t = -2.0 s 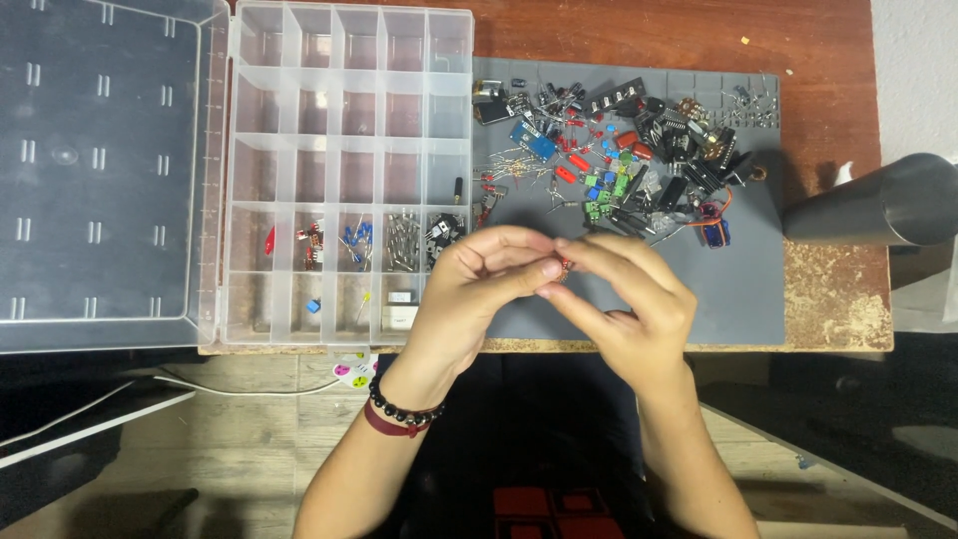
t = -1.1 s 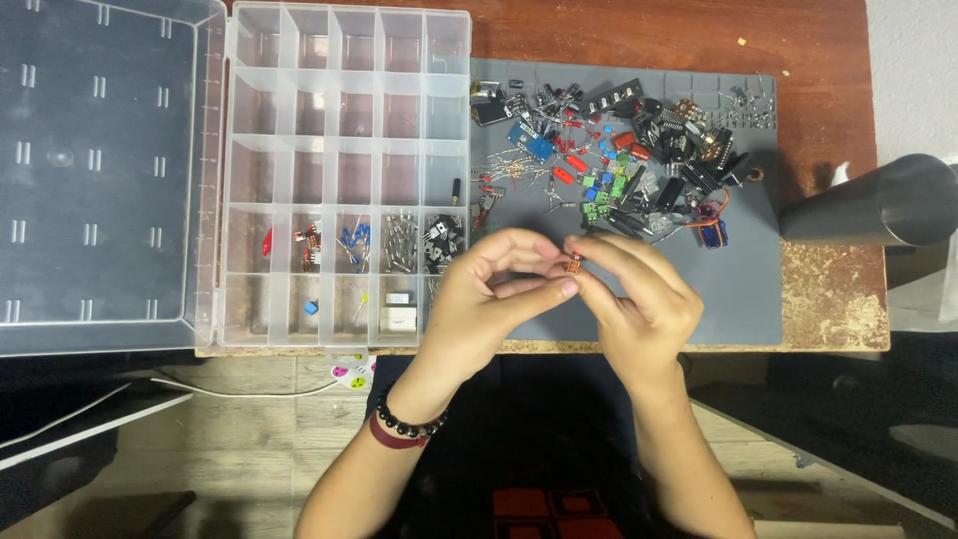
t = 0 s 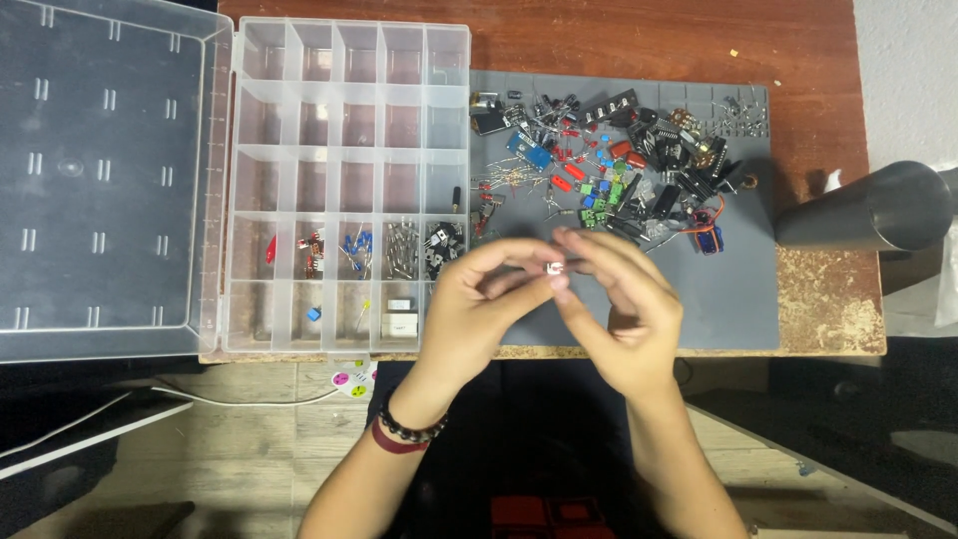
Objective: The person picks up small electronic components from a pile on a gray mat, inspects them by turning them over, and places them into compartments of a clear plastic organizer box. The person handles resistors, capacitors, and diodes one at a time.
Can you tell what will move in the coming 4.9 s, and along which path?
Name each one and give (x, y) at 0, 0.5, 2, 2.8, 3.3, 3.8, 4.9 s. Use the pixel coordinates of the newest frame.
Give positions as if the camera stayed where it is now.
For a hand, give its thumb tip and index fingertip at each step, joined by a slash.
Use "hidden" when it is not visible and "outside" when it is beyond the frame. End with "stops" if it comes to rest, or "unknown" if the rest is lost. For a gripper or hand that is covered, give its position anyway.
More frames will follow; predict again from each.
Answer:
small red component with metal pins: (555, 268) (569, 277) (558, 284) (545, 267) (428, 245) (245, 241) hidden
left hand: (568, 284)/(564, 252) (561, 273)/(569, 254) (553, 277)/(574, 269) (546, 295)/(544, 263) (432, 247)/(424, 230) (246, 245)/(239, 240) (326, 266)/(332, 251)
right hand: (548, 283)/(563, 238) (562, 285)/(567, 261) (547, 293)/(560, 264) (539, 271)/(539, 283) (557, 266)/(549, 262) (562, 269)/(554, 266) (494, 229)/(485, 200)

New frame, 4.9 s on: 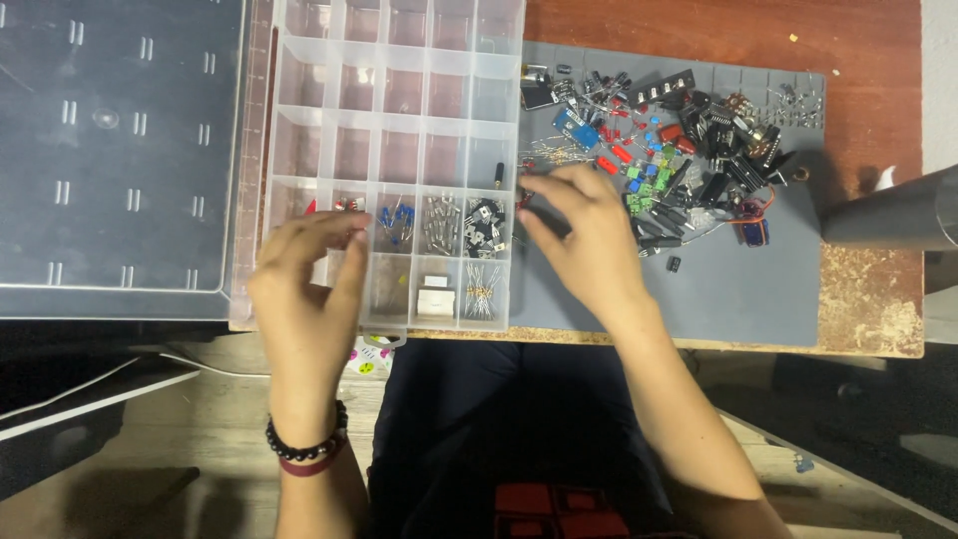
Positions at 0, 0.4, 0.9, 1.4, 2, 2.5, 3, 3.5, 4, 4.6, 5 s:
small red component with metal pins: (522, 196) (528, 210) (609, 228) (616, 251) (610, 260) (611, 263) (609, 262) (615, 262) (616, 270) (618, 279) (619, 285)
left hand: (360, 240)/(368, 224) (426, 238)/(433, 224) (576, 252)/(588, 225) (609, 265)/(612, 249) (617, 284)/(612, 254) (610, 278)/(605, 256) (609, 278)/(609, 254) (617, 275)/(614, 253) (603, 268)/(601, 235) (606, 277)/(594, 244) (611, 284)/(623, 278)
right hand: (530, 211)/(524, 180) (527, 217)/(533, 206) (593, 244)/(614, 242) (594, 262)/(628, 226) (593, 265)/(608, 242) (592, 262)/(605, 250) (588, 261)/(605, 246) (596, 257)/(614, 258) (585, 270)/(599, 271) (586, 280)/(600, 251) (598, 291)/(612, 259)

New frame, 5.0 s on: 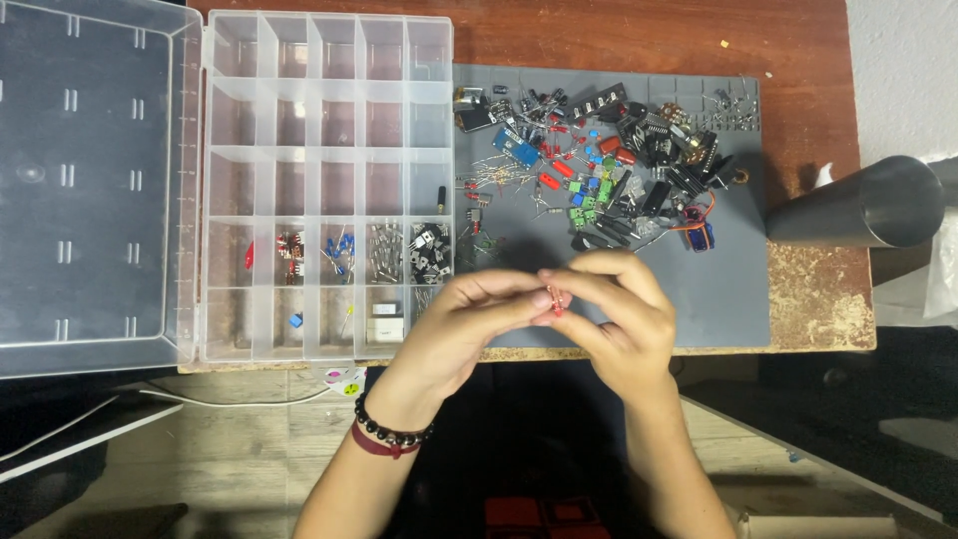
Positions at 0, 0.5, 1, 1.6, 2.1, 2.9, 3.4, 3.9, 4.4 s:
small red component with metal pins: (555, 299) (550, 301) (545, 297) (553, 302) (547, 309) (539, 303) (536, 301) (278, 248) (298, 246)
left hand: (551, 298)/(566, 290) (542, 297)/(561, 284) (539, 290)/(560, 278) (537, 292)/(553, 286) (535, 311)/(567, 295) (538, 294)/(567, 288) (549, 317)/(556, 286) (285, 262)/(264, 234) (300, 266)/(282, 239)
right hand: (539, 305)/(550, 273) (535, 315)/(541, 280) (532, 308)/(538, 278) (530, 304)/(555, 290) (540, 309)/(550, 297) (544, 300)/(543, 294) (537, 309)/(546, 292) (551, 282)/(553, 281) (561, 240)/(560, 236)

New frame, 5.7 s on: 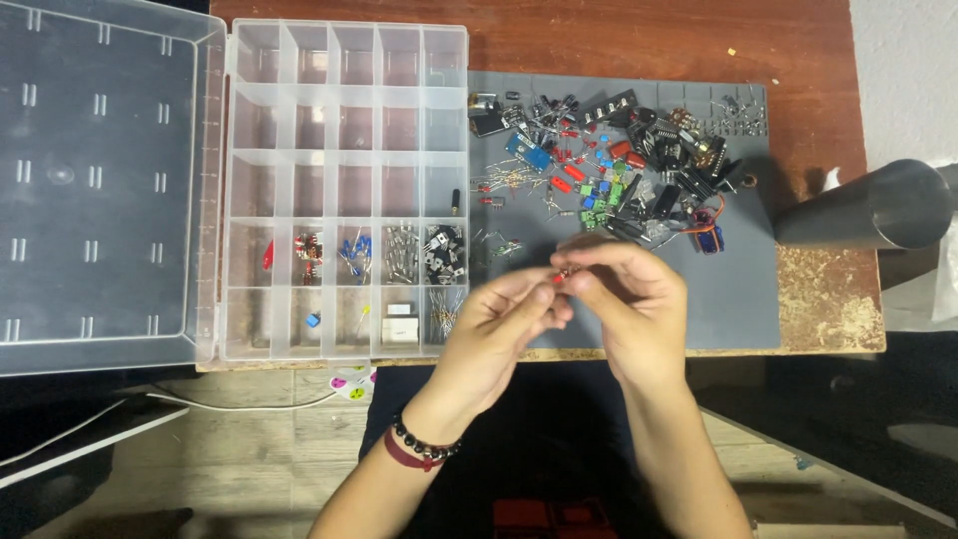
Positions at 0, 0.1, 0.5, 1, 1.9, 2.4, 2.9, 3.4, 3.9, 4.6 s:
small red component with metal pins: (563, 275) (565, 278) (557, 298) (550, 280) (542, 276) (529, 281) (541, 278) (542, 288) (540, 289) (541, 268)
left hand: (549, 291)/(567, 271) (538, 287)/(574, 280) (546, 294)/(580, 286) (540, 278)/(570, 268) (531, 272)/(559, 264) (524, 266)/(547, 274) (535, 280)/(552, 284) (539, 300)/(557, 295) (533, 296)/(556, 285) (547, 292)/(539, 265)
right hand: (572, 274)/(572, 255) (576, 280)/(576, 265) (559, 305)/(567, 286) (549, 281)/(551, 273) (547, 273)/(542, 267) (532, 301)/(537, 273) (530, 297)/(543, 264) (530, 296)/(544, 272) (526, 291)/(539, 274) (531, 276)/(547, 257)

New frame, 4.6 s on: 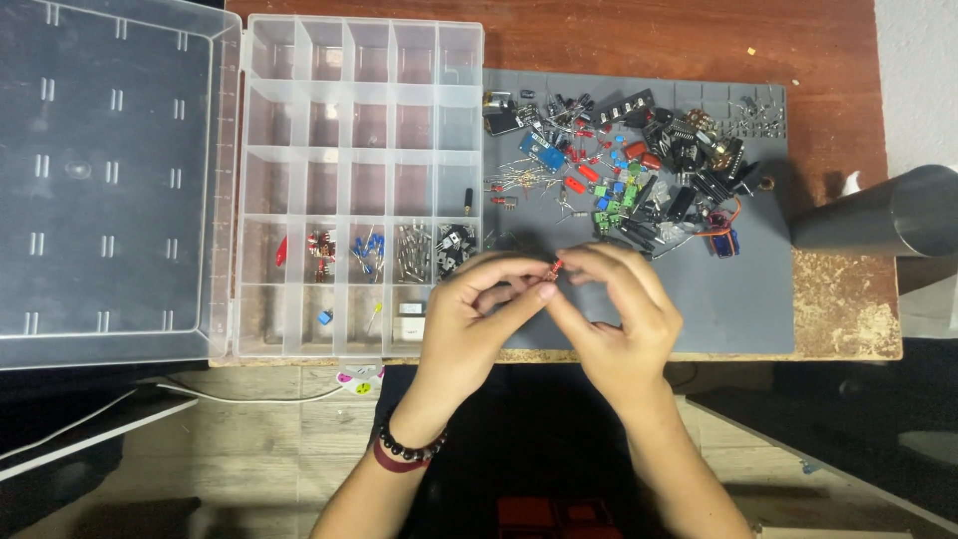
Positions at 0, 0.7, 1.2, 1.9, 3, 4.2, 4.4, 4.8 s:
left hand: (559, 293)/(550, 266) (560, 301)/(557, 278) (546, 282)/(566, 271) (546, 284)/(559, 276) (551, 278)/(537, 278) (564, 309)/(567, 282) (560, 298)/(565, 275) (537, 270)/(547, 264)
right hand: (542, 277)/(559, 258) (544, 280)/(550, 271) (540, 281)/(559, 261) (579, 284)/(554, 269) (547, 295)/(561, 258) (545, 296)/(554, 268) (540, 289)/(557, 265) (539, 290)/(550, 282)

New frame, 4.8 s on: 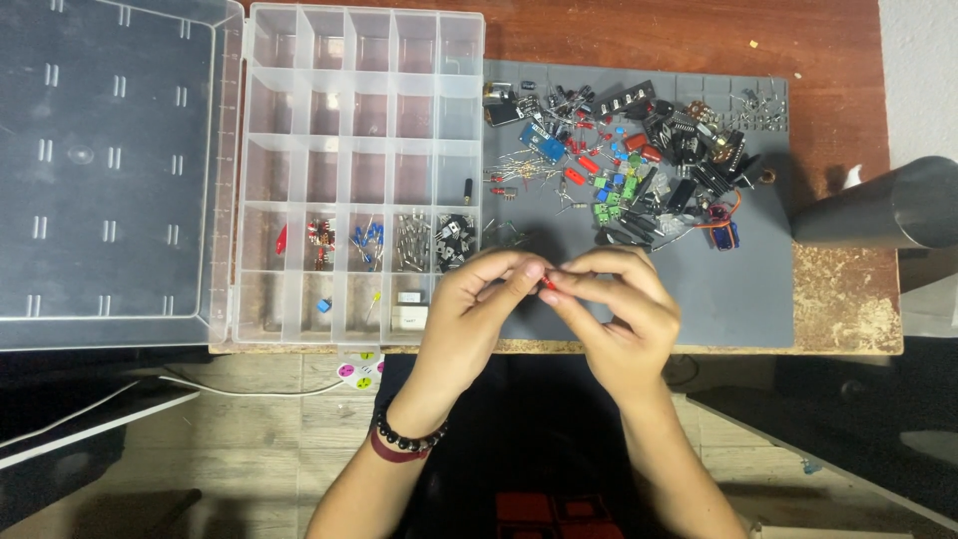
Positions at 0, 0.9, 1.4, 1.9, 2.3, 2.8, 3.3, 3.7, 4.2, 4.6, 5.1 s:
small red component with metal pins: (546, 281) (556, 287) (554, 284) (517, 287) (314, 241) hidden hidden hidden hidden hidden hidden
small red component with metal pins: (504, 192) (504, 192) (504, 192) (504, 192) (504, 192) (504, 192) (504, 192) (500, 196) (562, 242) (558, 267) (560, 268)
left hand: (540, 267)/(549, 260) (556, 271)/(580, 275) (551, 272)/(575, 278) (532, 302)/(521, 270) (311, 247)/(294, 239) (294, 264)/(307, 248) (368, 258)/(367, 246) (456, 278)/(460, 267) (534, 277)/(532, 239) (558, 291)/(561, 265) (559, 281)/(557, 260)
right hand: (541, 286)/(553, 278) (538, 294)/(555, 267) (539, 289)/(553, 268) (524, 302)/(544, 264) (554, 268)/(556, 265) (551, 269)/(548, 266) (527, 210)/(524, 195) (509, 207)/(509, 197) (562, 245)/(572, 224) (556, 270)/(564, 258) (551, 278)/(557, 250)

